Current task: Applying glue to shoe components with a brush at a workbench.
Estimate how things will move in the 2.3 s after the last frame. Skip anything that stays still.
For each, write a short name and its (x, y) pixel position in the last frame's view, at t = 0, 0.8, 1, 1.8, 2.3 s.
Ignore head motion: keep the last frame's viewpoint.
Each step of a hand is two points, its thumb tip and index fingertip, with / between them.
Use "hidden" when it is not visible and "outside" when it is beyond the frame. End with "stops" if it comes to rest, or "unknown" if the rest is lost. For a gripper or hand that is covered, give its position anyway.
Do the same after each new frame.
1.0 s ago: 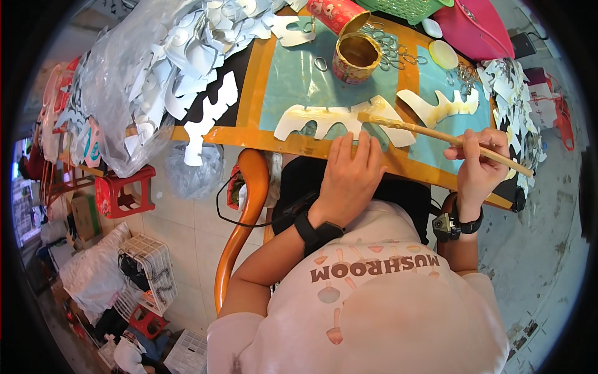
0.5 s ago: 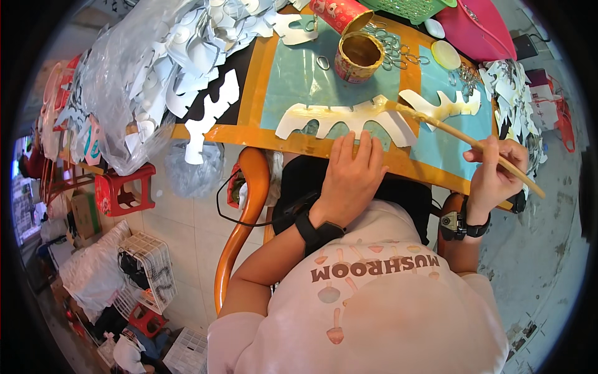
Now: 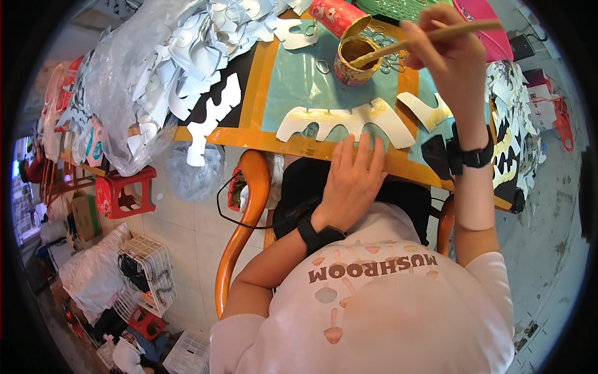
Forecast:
long wooden glue brush: (422, 38) (458, 86) (506, 38) (429, 128) (445, 130)
left hand: (380, 173)/(379, 141) (382, 172)/(374, 141) (373, 175)/(365, 146) (342, 164)/(332, 139) (341, 163)/(332, 139)
right hand: (416, 27)/(426, 27) (499, 86)/(498, 86) (520, 93)/(513, 83) (455, 132)/(467, 115) (467, 131)/(480, 115)

